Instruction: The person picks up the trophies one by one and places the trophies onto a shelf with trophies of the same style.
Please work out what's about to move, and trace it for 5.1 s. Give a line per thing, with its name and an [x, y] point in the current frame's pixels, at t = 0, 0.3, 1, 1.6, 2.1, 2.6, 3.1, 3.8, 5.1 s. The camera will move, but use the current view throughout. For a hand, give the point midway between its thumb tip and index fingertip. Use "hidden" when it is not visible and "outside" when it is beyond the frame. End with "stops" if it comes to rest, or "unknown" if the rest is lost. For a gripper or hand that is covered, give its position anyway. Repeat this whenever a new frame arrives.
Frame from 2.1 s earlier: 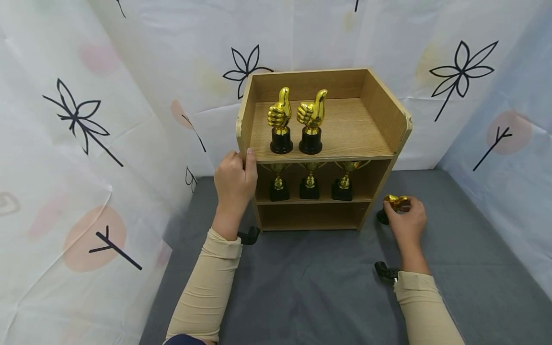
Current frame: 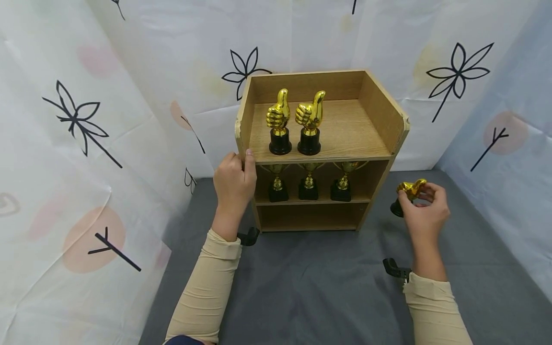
gold thumbs-up trophy with black base: [407, 196] [408, 193] [412, 187] [416, 183] [418, 178] [422, 175] [428, 174] [427, 169] [401, 139]
right hand: [414, 187] [415, 184] [418, 178] [424, 173] [428, 169] [433, 165] [441, 162] [439, 158] [413, 127]

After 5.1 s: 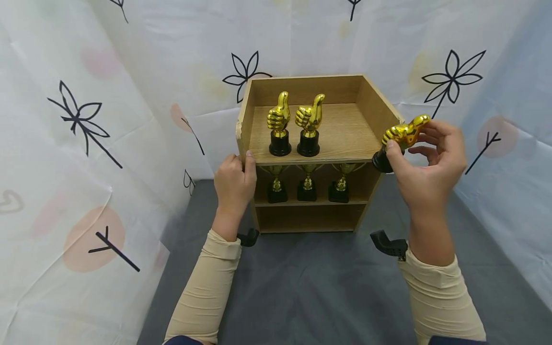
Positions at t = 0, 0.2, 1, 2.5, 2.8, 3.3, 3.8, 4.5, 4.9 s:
gold thumbs-up trophy with black base: [398, 141] [394, 137] [371, 126] [358, 123] stops
right hand: [409, 129] [405, 123] [380, 113] [365, 107] [363, 108] [361, 108] [361, 110] [364, 123] [364, 134]

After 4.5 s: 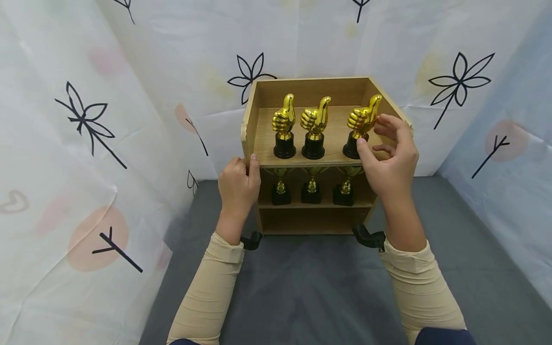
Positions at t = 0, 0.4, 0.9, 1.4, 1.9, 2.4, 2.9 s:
left hand: [250, 170] [250, 171] [252, 170] [253, 167] [252, 169] [251, 175] [250, 182]
right hand: [370, 126] [370, 137] [374, 153] [382, 169] [383, 179] [386, 186] [385, 187]

